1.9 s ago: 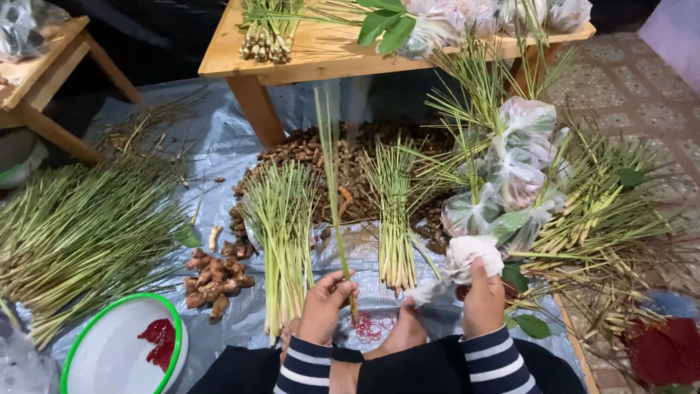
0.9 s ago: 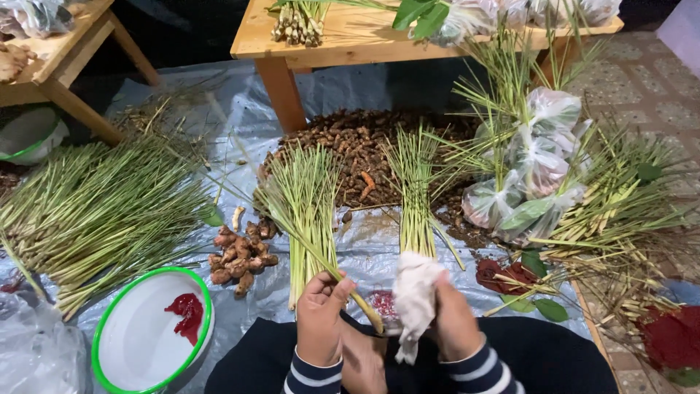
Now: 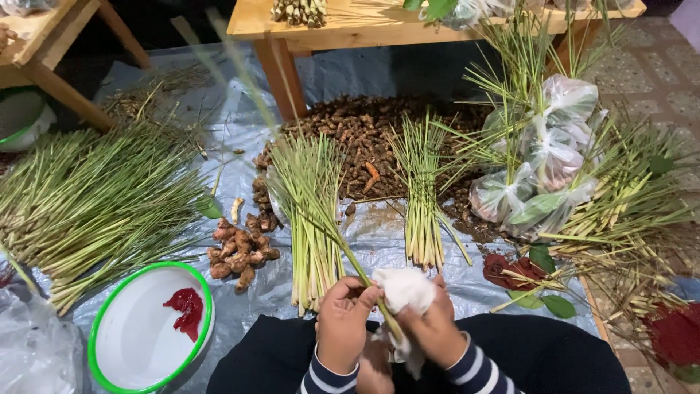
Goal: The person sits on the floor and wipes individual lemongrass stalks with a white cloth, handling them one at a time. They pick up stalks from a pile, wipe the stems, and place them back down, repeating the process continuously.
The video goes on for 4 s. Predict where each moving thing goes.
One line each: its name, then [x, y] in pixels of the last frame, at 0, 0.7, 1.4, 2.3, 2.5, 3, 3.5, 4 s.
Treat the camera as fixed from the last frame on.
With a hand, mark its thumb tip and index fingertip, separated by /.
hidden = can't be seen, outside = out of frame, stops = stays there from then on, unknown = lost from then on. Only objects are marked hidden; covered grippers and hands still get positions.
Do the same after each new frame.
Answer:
white cloth: [405, 295] [437, 279] [427, 279] [433, 277] [450, 273] [590, 263] [684, 262] [435, 332]
lemongrass stalk: [323, 219] [415, 214] [393, 217] [344, 219] [309, 232] [282, 216] [364, 199] [407, 222]
dry outer lemongrass sheath: hidden hidden hidden [419, 263] [442, 270] [578, 256] hidden hidden
left hand: [379, 290]/[377, 293] [414, 312]/[409, 314] [406, 305]/[411, 303] [383, 295]/[378, 286] [351, 282]/[348, 274] [336, 273]/[332, 270] [395, 270]/[392, 266] [430, 296]/[423, 290]
right hand: [402, 302]/[398, 276] [416, 286]/[421, 294] [408, 288]/[409, 283] [417, 280]/[418, 269] [444, 267]/[437, 260] [606, 240]/[611, 235] outside [433, 332]/[426, 312]

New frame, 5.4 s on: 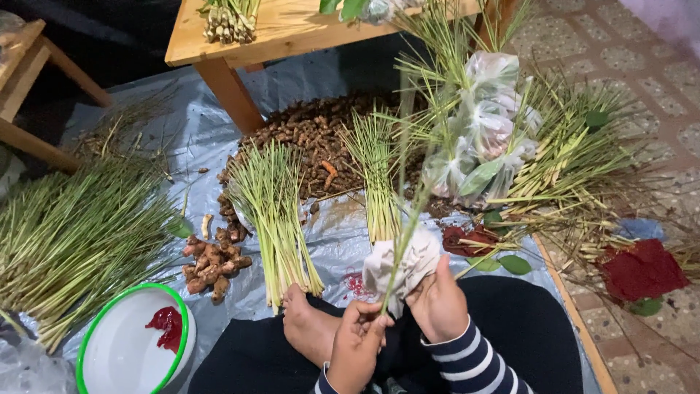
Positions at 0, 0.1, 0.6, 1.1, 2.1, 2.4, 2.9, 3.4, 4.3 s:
white cloth: [402, 265] [402, 263] [375, 283] [395, 272] [402, 272] [388, 280] [437, 252] [386, 276] [388, 281]
lemongrass stalk: [410, 228] [398, 223] [409, 215] [416, 228] [393, 213] [413, 215] [463, 229] [410, 215] [415, 219]
left hand: [383, 319]/[380, 311] [376, 314]/[372, 308] [368, 316]/[367, 309] [379, 324]/[378, 318] [359, 316]/[353, 310] [361, 315]/[356, 309] [377, 328]/[372, 322] [363, 313]/[359, 311] [373, 323]/[369, 318]
right hand: [444, 254]/[410, 235] [431, 254]/[399, 237] [372, 286]/[378, 263] [401, 260]/[398, 274] [399, 272]/[398, 258] [378, 286]/[385, 268] [469, 239]/[470, 227] [387, 275]/[380, 270] [385, 276]/[384, 279]

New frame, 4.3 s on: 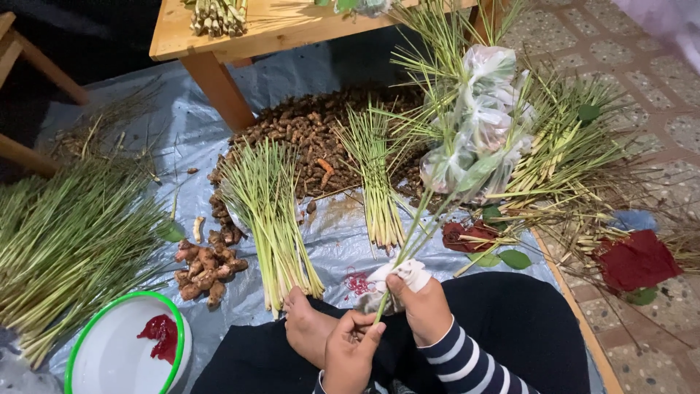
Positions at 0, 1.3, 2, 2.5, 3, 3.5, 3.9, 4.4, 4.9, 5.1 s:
white cloth: [394, 281] [405, 278] [409, 271] [420, 273] [443, 254] [493, 197] [447, 212] [402, 244] [391, 249] [391, 256]
lemongrass stalk: [418, 217] [407, 215] [401, 227] [427, 225] [447, 228] [362, 228] [358, 193] [374, 205] [371, 209] [374, 214]
left hand: [380, 325]/[375, 319] [383, 328]/[377, 325] [379, 325]/[372, 326] [379, 339]/[373, 338] [354, 356]/[346, 354] [320, 321]/[319, 334] [333, 285]/[337, 274] [359, 271]/[360, 262] [363, 283]/[364, 277] [368, 286]/[368, 279]
right hand: [391, 277]/[390, 280] [398, 275]/[402, 291] [438, 248]/[420, 256] [418, 258]/[418, 259] [459, 227]/[457, 226] [521, 184]/[505, 196] [486, 202]/[456, 181] [410, 235]/[404, 217] [402, 261]/[398, 233] [398, 263]/[394, 239]

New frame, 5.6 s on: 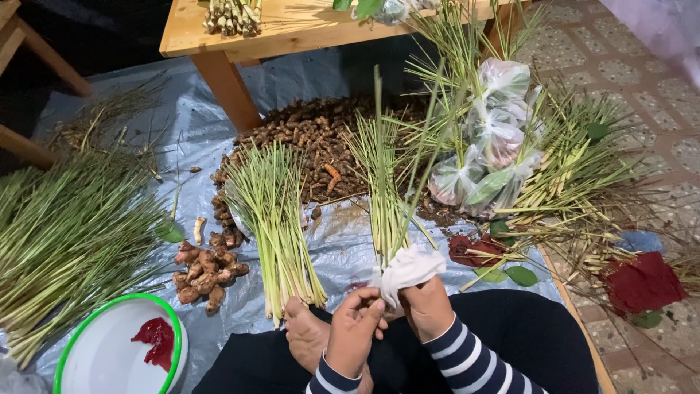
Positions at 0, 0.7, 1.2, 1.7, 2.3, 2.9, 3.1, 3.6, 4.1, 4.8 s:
white cloth: [409, 271] [421, 262] [501, 227] [438, 250] [394, 288] [396, 284] [411, 271] [478, 239] [542, 230] [386, 287]
lemongrass stalk: [389, 224] [417, 234] [434, 266] [365, 230] [383, 222] [402, 234] [411, 238] [423, 253] [348, 228] [384, 216]
left hand: [382, 303]/[380, 293] [380, 318]/[376, 319] [351, 329]/[345, 336] [363, 305]/[353, 306] [369, 304]/[360, 309] [363, 316]/[350, 315] [352, 320]/[341, 319] [345, 323]/[333, 324] [336, 294]/[333, 304] [370, 302]/[370, 303]
right hand: [412, 275]/[408, 259] [427, 260]/[419, 254] [523, 213]/[512, 207] [443, 259]/[435, 243] [371, 298]/[379, 277] [388, 284]/[391, 271] [409, 274]/[409, 263] [491, 239]/[488, 247] [540, 235]/[537, 219] [368, 295]/[367, 288]

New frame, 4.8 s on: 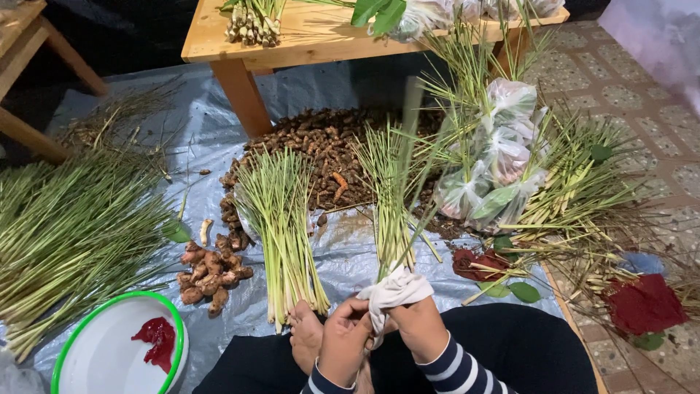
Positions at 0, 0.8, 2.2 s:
white cloth: [394, 294] [442, 266] [390, 288]
lemongrass stalk: [394, 224] [432, 240] [377, 220]
left hand: [376, 309]/[376, 310] [373, 325]/[371, 323] [364, 308]/[364, 305]
right hand: [375, 302]/[374, 295] [437, 264]/[439, 254] [372, 294]/[372, 291]

